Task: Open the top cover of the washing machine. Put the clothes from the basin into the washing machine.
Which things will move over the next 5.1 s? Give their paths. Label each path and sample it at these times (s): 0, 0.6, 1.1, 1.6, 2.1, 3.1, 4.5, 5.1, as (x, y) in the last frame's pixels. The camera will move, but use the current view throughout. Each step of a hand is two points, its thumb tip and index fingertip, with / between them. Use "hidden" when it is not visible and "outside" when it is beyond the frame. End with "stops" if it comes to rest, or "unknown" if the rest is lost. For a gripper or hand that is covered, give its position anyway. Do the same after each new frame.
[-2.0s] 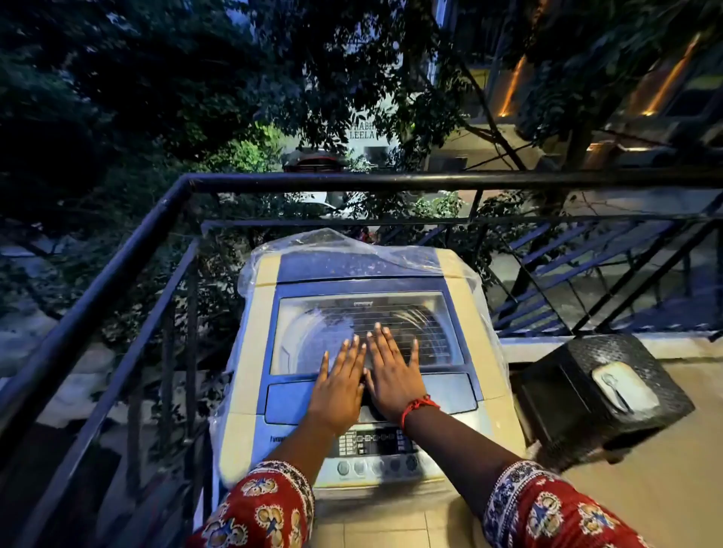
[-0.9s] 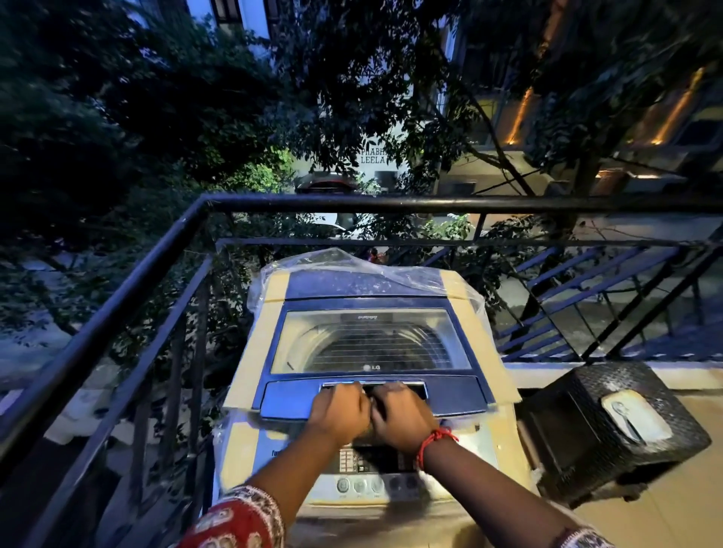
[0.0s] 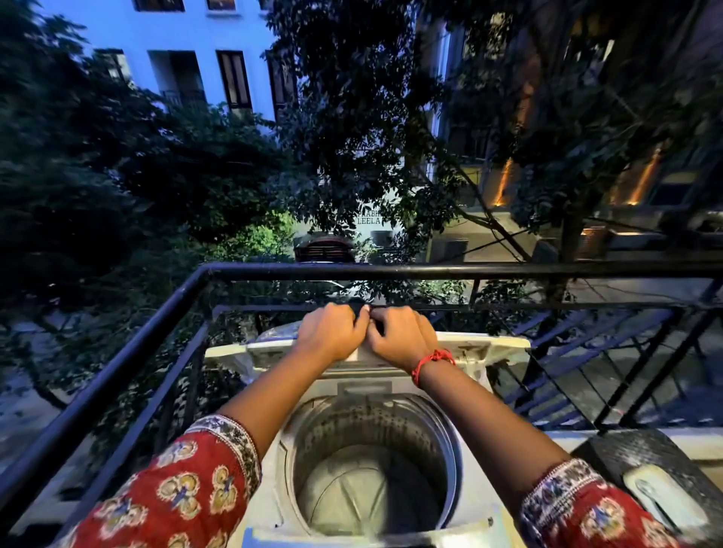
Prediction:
washing machine lid with window: (367, 350) (363, 324) (362, 322) (365, 324) (367, 325) (368, 327) (356, 318) (356, 318)
left hand: (368, 304)/(345, 320) (363, 245)/(345, 270) (360, 231)/(343, 252) (361, 230)/(347, 252) (362, 245)/(356, 258) (359, 252)/(355, 260) (384, 280)/(386, 252) (568, 438)/(574, 402)
right hand: (369, 319)/(373, 323) (366, 256)/(370, 267) (364, 239)/(369, 250) (363, 241)/(362, 247) (367, 251)/(373, 258) (365, 247)/(373, 262) (395, 281)/(401, 253) (573, 442)/(591, 411)

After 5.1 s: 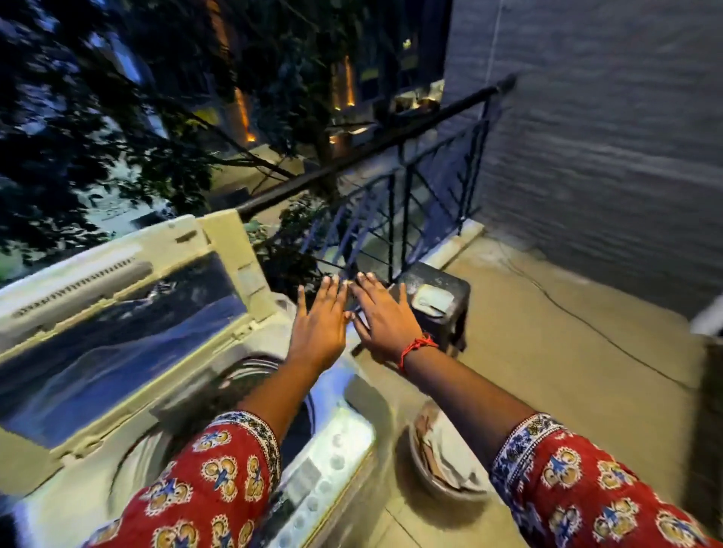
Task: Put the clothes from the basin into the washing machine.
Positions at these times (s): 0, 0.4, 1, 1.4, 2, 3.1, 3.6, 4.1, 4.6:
white cloth: (454, 452) (454, 452) (454, 452) (454, 452) (454, 454) (446, 349) (258, 361) (192, 441) (240, 468)
left hand: (347, 312)/(341, 283) (445, 356)/(447, 329) (489, 404)/(474, 379) (478, 453)/(470, 407) (467, 458)/(462, 423) (452, 352)/(448, 326) (263, 373)/(251, 339) (196, 459)/(169, 422) (228, 468)/(201, 434)
right hand: (351, 313)/(352, 282) (465, 358)/(467, 327) (483, 420)/(494, 382) (465, 447)/(482, 411) (455, 450)/(463, 432) (449, 359)/(446, 330) (264, 380)/(246, 349) (187, 463)/(162, 433) (234, 472)/(209, 440)

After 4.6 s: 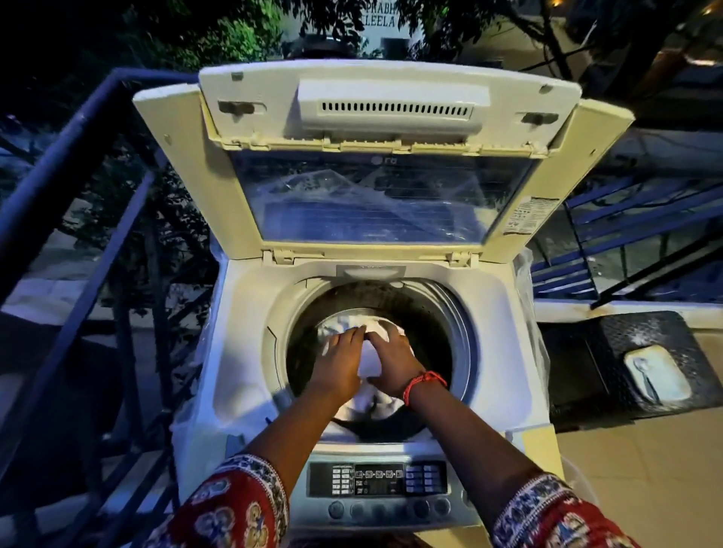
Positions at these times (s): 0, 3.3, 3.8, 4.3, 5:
white cloth: (364, 367) hidden hidden hidden (368, 485)
peach-orange garment: hidden hidden (722, 495) outside (471, 10)

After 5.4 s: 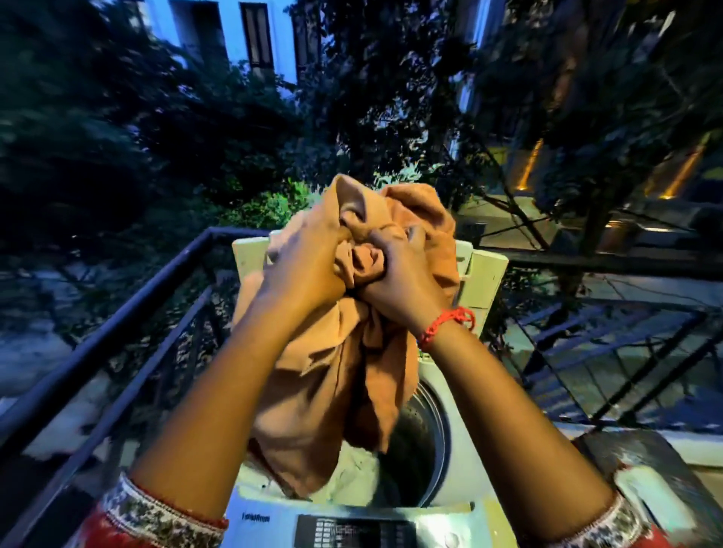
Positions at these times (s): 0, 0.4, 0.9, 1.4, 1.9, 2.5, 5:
peach-orange garment: (348, 316) (353, 359) (359, 415) (358, 455) (357, 462) stops
left hand: (359, 258)/(364, 245) (345, 349)/(359, 325) (350, 414)/(353, 380) (352, 429)/(351, 405) (434, 428)/(437, 397) outside unknown
right hand: (349, 276)/(351, 240) (356, 359)/(354, 320) (355, 410)/(353, 382) (371, 432)/(370, 407) (437, 445)/(453, 414) outside outside

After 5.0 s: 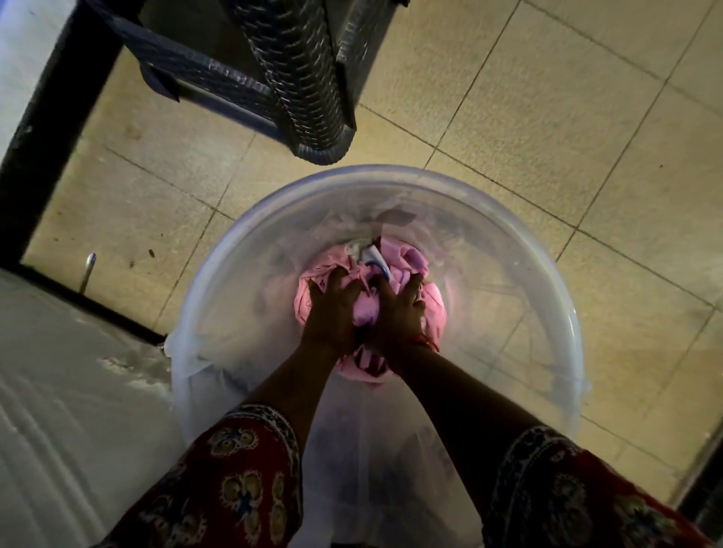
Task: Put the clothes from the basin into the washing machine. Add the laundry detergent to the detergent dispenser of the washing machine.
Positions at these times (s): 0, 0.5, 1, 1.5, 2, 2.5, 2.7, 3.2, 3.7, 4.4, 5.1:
pink garment: (368, 305) (373, 358) hidden hidden hidden hidden hidden hidden hidden hidden hidden
right hand: (353, 330)/(378, 271) (339, 412)/(380, 300) unknown

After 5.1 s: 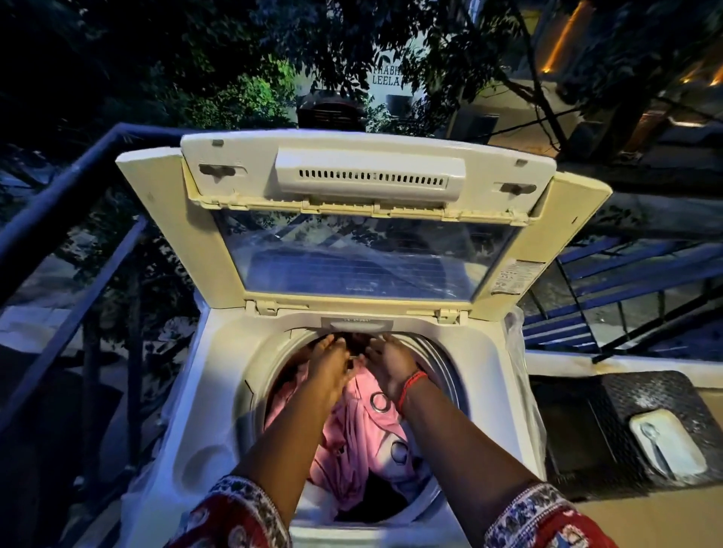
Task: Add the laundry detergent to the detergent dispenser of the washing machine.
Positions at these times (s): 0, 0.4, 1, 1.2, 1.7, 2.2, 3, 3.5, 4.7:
left hand: (346, 343)/(342, 335) (338, 326)/(347, 329) (350, 333)/(353, 333) (341, 334)/(355, 336) (329, 345)/(352, 357) (356, 366)/(367, 380) (690, 461)/(672, 465) (717, 457)/(707, 451) (627, 424)/(625, 423)
right hand: (366, 347)/(364, 336) (382, 338)/(378, 332) (378, 323)/(372, 328) (375, 324)/(368, 330) (371, 348)/(368, 351) (372, 369)/(385, 369) (686, 497)/(703, 484) outside (683, 475)/(690, 483)

